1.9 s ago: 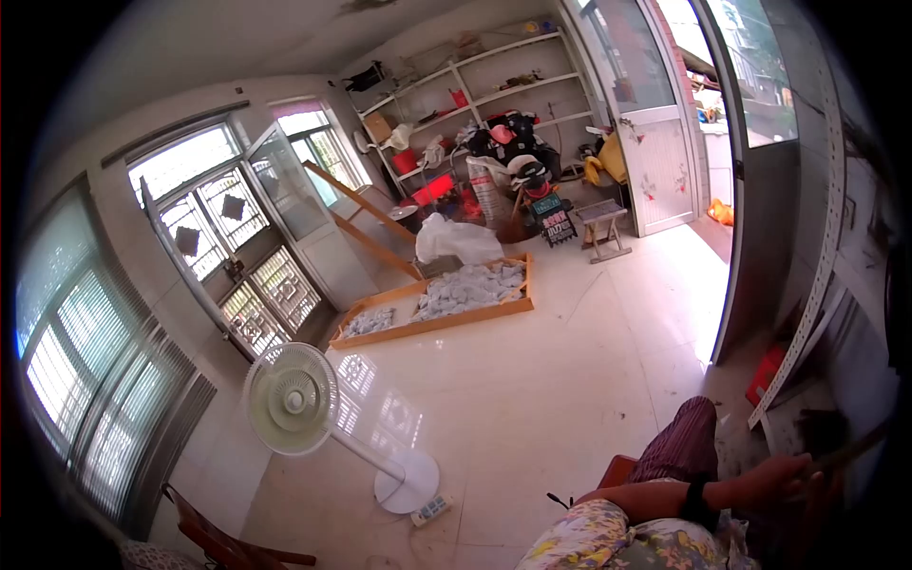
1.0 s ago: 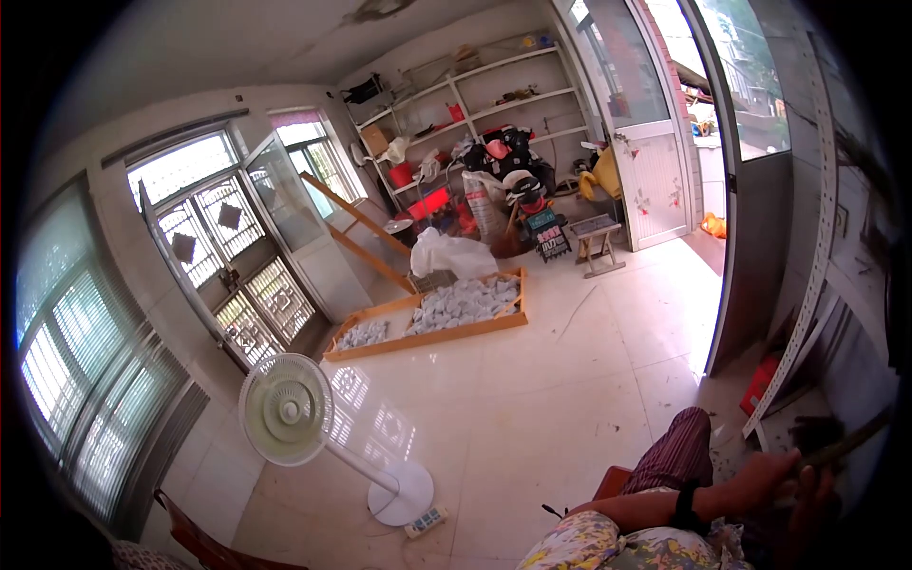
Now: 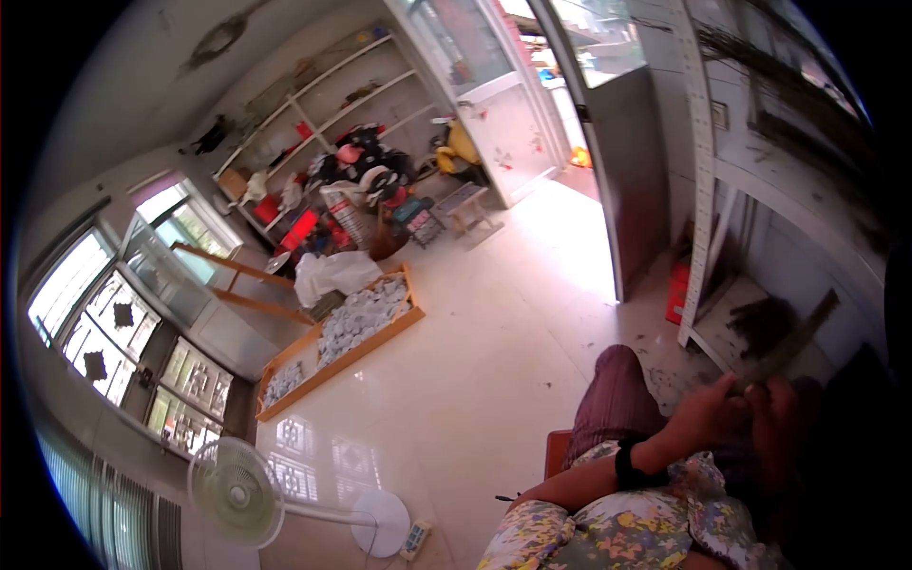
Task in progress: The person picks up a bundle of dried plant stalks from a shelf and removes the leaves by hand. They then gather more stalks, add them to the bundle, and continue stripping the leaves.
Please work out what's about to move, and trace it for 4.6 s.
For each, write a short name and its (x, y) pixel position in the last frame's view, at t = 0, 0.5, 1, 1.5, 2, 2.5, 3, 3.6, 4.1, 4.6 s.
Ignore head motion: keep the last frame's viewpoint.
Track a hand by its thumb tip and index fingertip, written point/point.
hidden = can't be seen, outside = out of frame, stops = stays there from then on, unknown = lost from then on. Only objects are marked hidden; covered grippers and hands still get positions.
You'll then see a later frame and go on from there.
bundle of dried plant stalks: (777, 359) (767, 333) (770, 340) (779, 338) (751, 365) (715, 388) (699, 393) (720, 378) stops
left hand: (734, 401)/(731, 381) (740, 383)/(739, 382) (730, 383)/(728, 368) (731, 402)/(735, 353) (721, 392)/(732, 361) (725, 415)/(751, 384) (718, 412)/(742, 386) (712, 393)/(723, 358) (713, 390)/(725, 357) (712, 394)/(719, 364)
right hand: (753, 390)/(756, 388) (753, 376)/(751, 376) (743, 386)/(744, 382) (750, 372)/(740, 373) (753, 377)/(742, 394) (735, 406)/(726, 411) (755, 392)/(758, 390) (742, 384)/(743, 380) stops

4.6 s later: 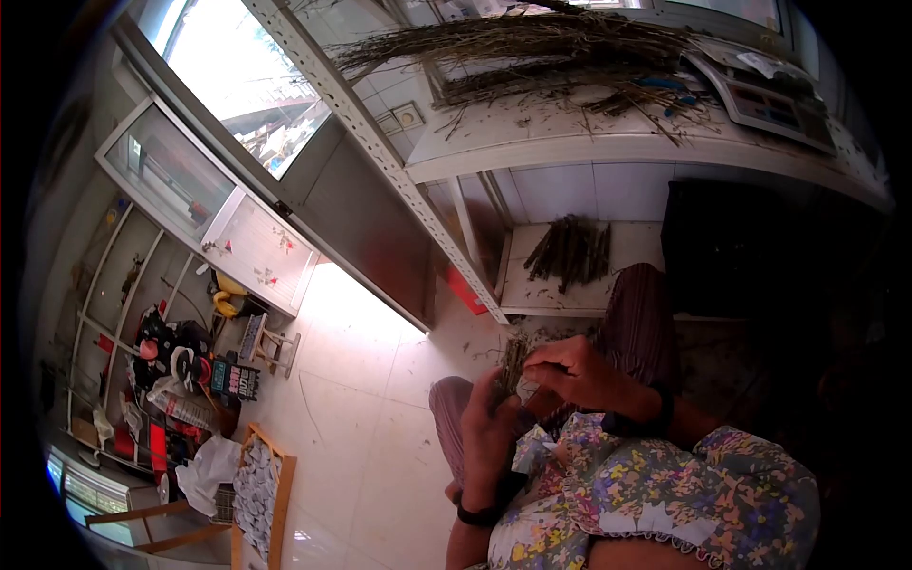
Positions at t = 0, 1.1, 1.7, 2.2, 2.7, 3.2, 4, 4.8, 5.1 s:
bundle of dried plant stalks: (506, 385) (509, 390) (512, 394) (512, 408) (512, 401) (513, 408) (499, 419) (474, 437) (499, 395)
left hand: (514, 400)/(500, 370) (512, 402)/(505, 368) (507, 398)/(521, 381) (505, 396)/(527, 403) (504, 393)/(520, 410) (499, 406)/(527, 414) (479, 410)/(516, 415) (510, 394)/(501, 401) (495, 390)/(498, 384)

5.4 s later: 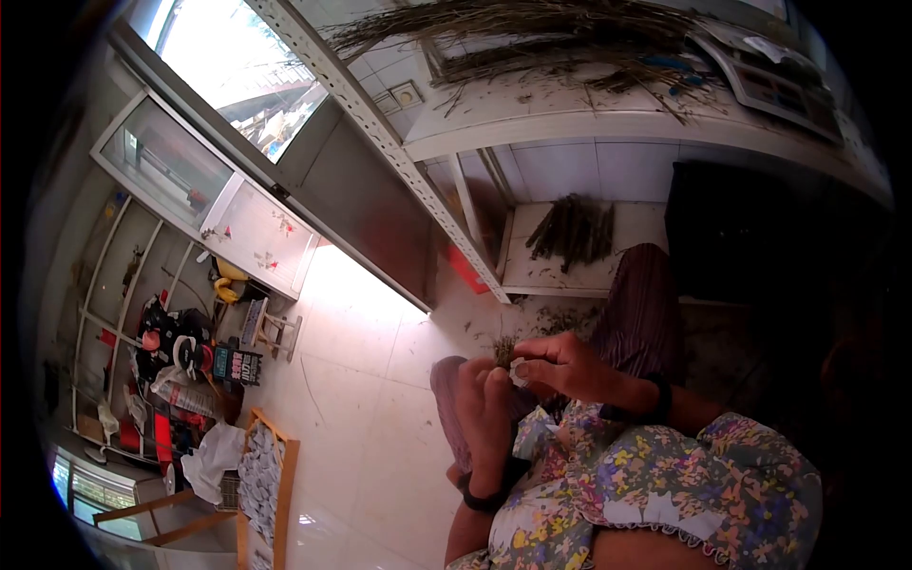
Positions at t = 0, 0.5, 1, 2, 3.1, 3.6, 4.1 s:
bundle of dried plant stalks: (502, 368) (510, 378) (510, 401) (516, 373) (521, 368) (540, 329) (531, 339)
left hand: (495, 370)/(494, 362) (500, 373)/(509, 372) (499, 385)/(522, 384) (518, 385)/(509, 368) (515, 382)/(516, 368) (439, 427)/(454, 392) (471, 418)/(461, 402)
right hand: (520, 370)/(513, 366) (527, 366)/(522, 362) (527, 380)/(516, 372) (530, 374)/(525, 365) (529, 372)/(520, 364) (589, 265)/(582, 266) (587, 265)/(590, 273)

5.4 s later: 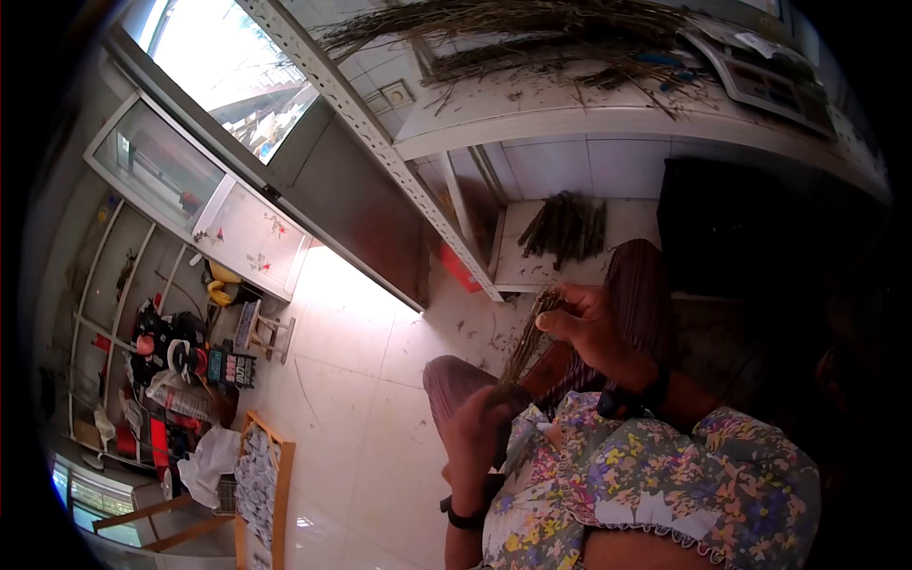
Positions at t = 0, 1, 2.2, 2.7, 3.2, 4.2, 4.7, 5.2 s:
bundle of dried plant stalks: (522, 356) (519, 366) (482, 402) (465, 399) (514, 402) (501, 380) (491, 378) (501, 381)
left hand: (500, 409)/(495, 389) (506, 375)/(516, 361) (459, 372)/(481, 371) (445, 382)/(457, 360) (498, 400)/(515, 362) (489, 372)/(484, 382) (479, 372)/(477, 380) (494, 382)/(481, 386)
right hand: (538, 317)/(537, 312) (521, 373)/(514, 361) (585, 337)/(504, 334) (551, 302)/(496, 344) (528, 396)/(493, 338) (517, 374)/(495, 317) (511, 370)/(495, 316) (523, 362)/(504, 312)

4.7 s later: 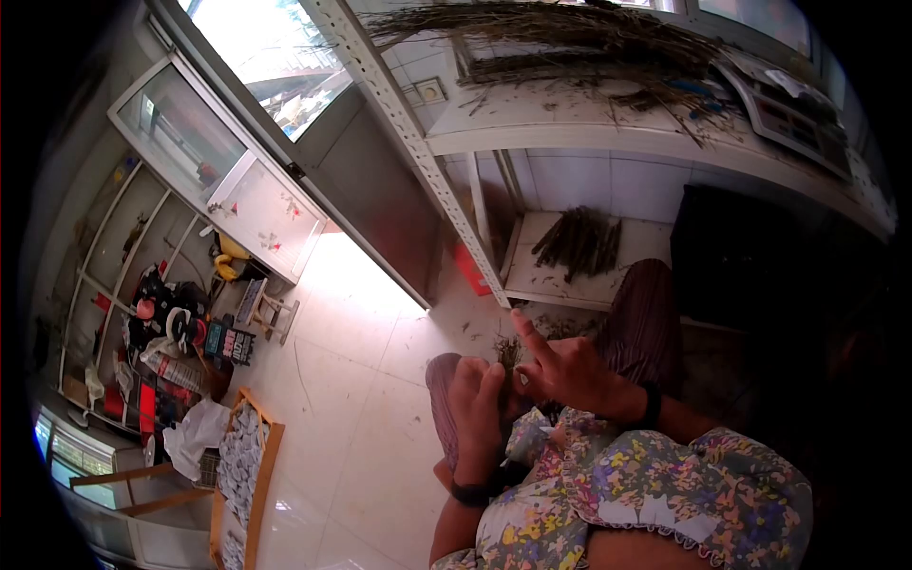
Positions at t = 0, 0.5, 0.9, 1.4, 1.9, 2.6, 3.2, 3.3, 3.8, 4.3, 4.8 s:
bundle of dried plant stalks: (506, 373) (516, 377) (512, 381) (512, 382) (511, 381) (515, 382) (498, 375) (494, 375) (488, 389) (482, 400) (453, 410)
left hand: (494, 366)/(492, 374) (509, 377)/(496, 380) (509, 380)/(496, 388) (509, 384)/(496, 394) (504, 385)/(492, 391) (507, 384)/(496, 388) (488, 375)/(484, 385) (484, 374)/(480, 383) (470, 374)/(474, 378) (462, 375)/(467, 375) (423, 375)/(447, 364)
right hand: (525, 369)/(517, 313) (537, 361)/(527, 309) (540, 357)/(526, 310) (540, 359)/(523, 312) (537, 360)/(529, 317) (538, 364)/(532, 306) (523, 370)/(525, 323) (528, 368)/(518, 334) (529, 372)/(502, 354) (528, 377)/(501, 368) (566, 316)/(554, 299)

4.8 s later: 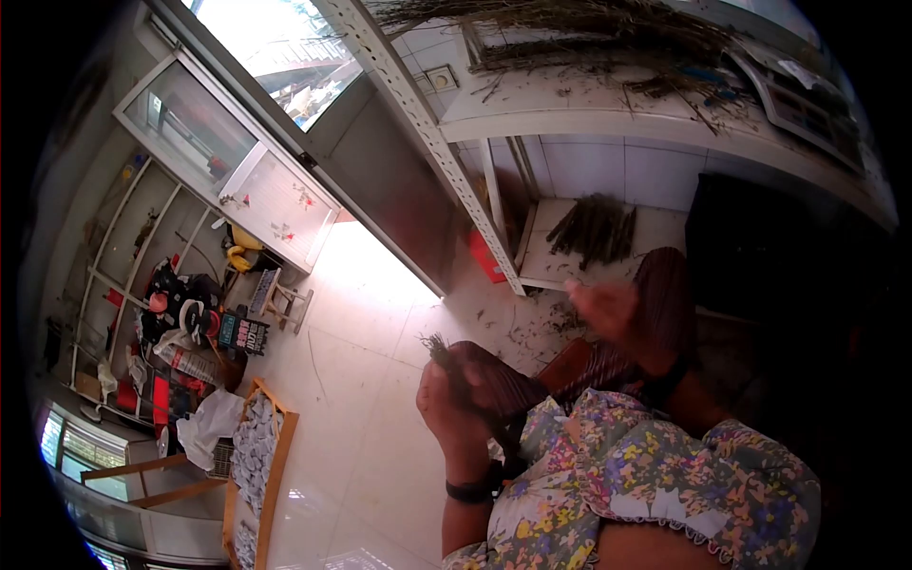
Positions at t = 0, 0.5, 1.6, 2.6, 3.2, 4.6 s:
bundle of dried plant stalks: (467, 399) (492, 395) (526, 390) (514, 364) (528, 386) (505, 354)
left hand: (437, 363)/(461, 353) (466, 362)/(489, 355) (516, 365)/(536, 352) (527, 362)/(516, 344) (520, 373)/(541, 363) (509, 360)/(511, 353)
right hand: (582, 304)/(569, 287) (617, 258)/(619, 219) (592, 307)/(592, 338) (574, 364)/(574, 370) (577, 309)/(580, 332) (556, 381)/(567, 380)

